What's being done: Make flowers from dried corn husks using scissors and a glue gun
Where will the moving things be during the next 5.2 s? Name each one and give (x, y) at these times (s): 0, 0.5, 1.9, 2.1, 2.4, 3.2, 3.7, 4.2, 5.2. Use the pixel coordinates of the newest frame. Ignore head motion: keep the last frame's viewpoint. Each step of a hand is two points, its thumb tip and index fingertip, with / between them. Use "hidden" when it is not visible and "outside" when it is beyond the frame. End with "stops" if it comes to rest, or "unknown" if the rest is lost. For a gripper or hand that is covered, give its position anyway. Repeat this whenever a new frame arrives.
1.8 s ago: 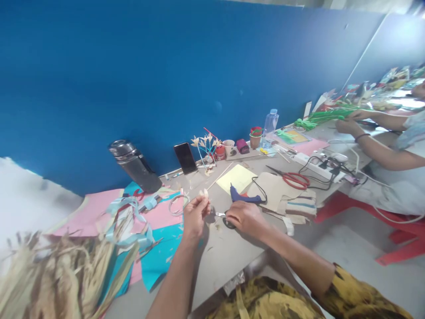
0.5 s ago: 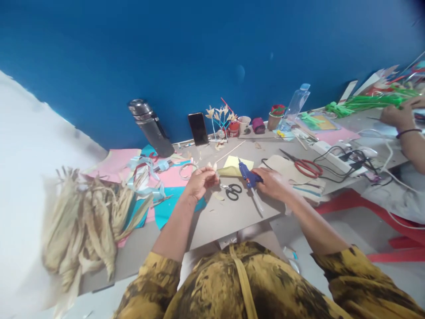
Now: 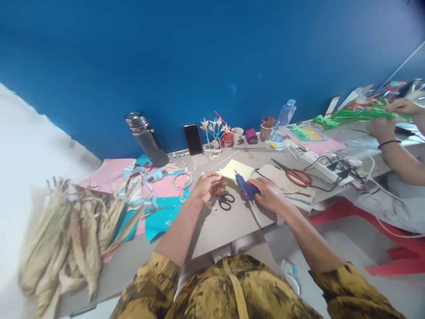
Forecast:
blue hot glue gun: (245, 189) (250, 186) (233, 198) (233, 190) (232, 201) (223, 197) stops
small corn husk flower: (214, 177) hidden (199, 198) (198, 198) (196, 199) (188, 202) (204, 190) (212, 198) (215, 198)
corn husk petal: (211, 206) (211, 206) (211, 206) (211, 206) (211, 206) (213, 202) (225, 195) (215, 201) hidden
right hand: (258, 193)/(248, 184) (263, 193)/(251, 183) (237, 204)/(237, 201) (234, 196)/(235, 194) (243, 205)/(237, 198) (213, 203)/(215, 205) (232, 195)/(236, 198) (222, 202)/(220, 206) (230, 200)/(224, 200)

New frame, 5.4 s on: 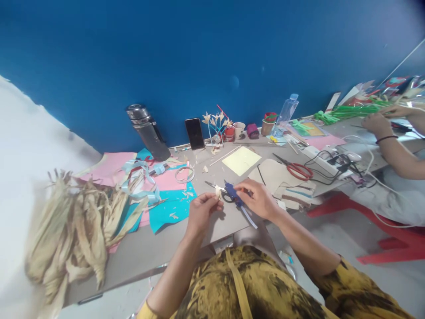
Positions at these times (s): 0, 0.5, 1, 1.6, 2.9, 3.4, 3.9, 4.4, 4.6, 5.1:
blue hot glue gun: (233, 194) (233, 194) (233, 194) (233, 194) (241, 193) (241, 192) (241, 191) (243, 191) (252, 179) (256, 181)
small corn husk flower: (218, 191) (222, 193) (228, 195) (223, 195) (221, 186) (221, 186) (222, 185) (219, 187) (218, 186) (195, 198)
left hand: (220, 197)/(219, 199) (222, 199)/(220, 201) (209, 202)/(210, 203) (220, 199)/(218, 206) (221, 191)/(220, 194) (222, 190)/(219, 195) (221, 191)/(219, 195) (221, 192)/(220, 196) (217, 193)/(215, 197) (196, 197)/(192, 204)
right hand: (238, 192)/(233, 191) (230, 194)/(230, 199) (230, 193)/(231, 198) (230, 193)/(228, 195) (238, 200)/(245, 197) (238, 199)/(248, 198) (238, 199)/(248, 197) (240, 195)/(250, 196) (253, 184)/(256, 184) (264, 182)/(257, 174)

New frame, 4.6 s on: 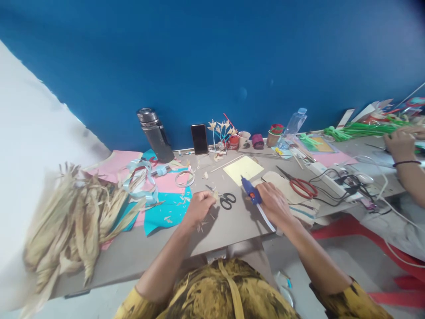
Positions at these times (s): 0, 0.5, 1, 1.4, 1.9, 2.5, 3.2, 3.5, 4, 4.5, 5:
small corn husk flower: (216, 195) (191, 204) (206, 210) (211, 210) (222, 204) (211, 208) (211, 209) (208, 202) (206, 199) stops
left hand: (214, 202)/(211, 206) (192, 204)/(187, 211) (208, 213)/(205, 220) (209, 216)/(208, 221) (201, 212)/(202, 218) (207, 212)/(203, 214) (207, 213)/(204, 217) (205, 207)/(202, 213) (205, 203)/(203, 208) stops
right hand: (253, 196)/(256, 197) (264, 196)/(258, 187) (208, 211)/(205, 211) (213, 215)/(216, 214) (225, 208)/(227, 209) (213, 215)/(216, 212) (214, 208)/(217, 208) (207, 211)/(212, 212) (200, 206)/(206, 207) (204, 198)/(211, 200) (205, 199)/(212, 202)

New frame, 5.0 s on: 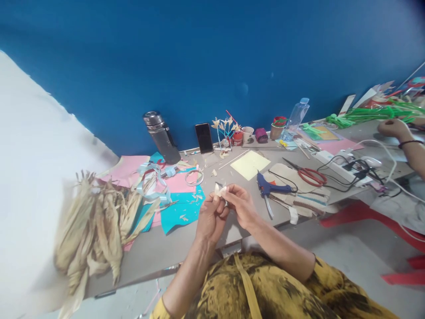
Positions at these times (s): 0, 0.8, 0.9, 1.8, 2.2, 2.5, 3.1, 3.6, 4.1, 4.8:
small corn husk flower: (220, 191) (225, 191) (225, 191) (215, 188) (194, 182) (195, 187) (190, 172) (184, 173) (189, 177) (203, 172)
left hand: (221, 195)/(216, 204) (220, 195)/(220, 195) (220, 196)/(220, 193) (215, 192)/(213, 196) (195, 189)/(193, 193) (195, 192)/(192, 197) (191, 175)/(188, 179) (186, 174)/(186, 179) (192, 180)/(191, 181) (206, 178)/(202, 181)
right hand: (221, 192)/(226, 196) (225, 192)/(231, 197) (226, 191)/(232, 196) (230, 194)/(233, 200) (256, 206)/(260, 212) (240, 209)/(245, 224) (214, 162)/(220, 166) (208, 160)/(208, 163) (200, 182)/(196, 186) (208, 177)/(211, 182)

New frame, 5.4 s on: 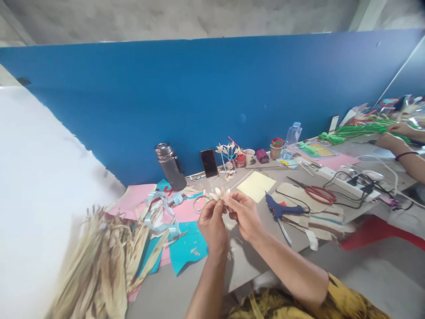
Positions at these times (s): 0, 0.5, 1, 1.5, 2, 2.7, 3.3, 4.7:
small corn husk flower: (219, 195) (221, 196) (220, 199) (219, 204) (220, 204) (223, 203) (223, 205) (227, 209)
left hand: (221, 200)/(221, 202) (222, 204)/(223, 209) (222, 206)/(218, 209) (222, 210)/(216, 210) (221, 210)/(219, 216) (219, 211)/(223, 220) (222, 210)/(221, 212) (221, 213)/(221, 222)
right hand: (224, 196)/(229, 203) (224, 197)/(230, 204) (224, 201)/(229, 207) (223, 206)/(228, 211) (224, 207)/(227, 212) (225, 206)/(229, 211) (224, 212)/(225, 209) (224, 210)/(230, 215)

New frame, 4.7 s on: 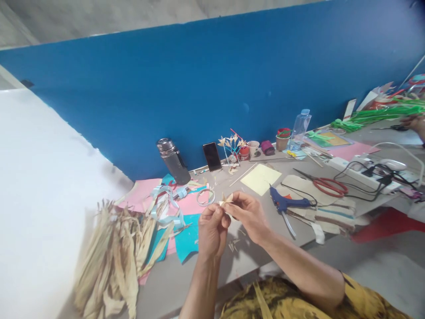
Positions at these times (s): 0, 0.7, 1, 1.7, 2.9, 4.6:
small corn husk flower: (226, 203) (231, 197) (229, 201) (217, 202) (218, 196) hidden
left hand: (221, 206)/(221, 215) (216, 202)/(217, 203) (227, 206)/(227, 207) (225, 204)/(221, 207) (224, 199)/(220, 201) unknown
right hand: (222, 204)/(229, 208) (228, 200)/(233, 204) (226, 203)/(233, 207) (251, 210)/(254, 219) (322, 270)/(325, 291) (276, 272)/(280, 278)

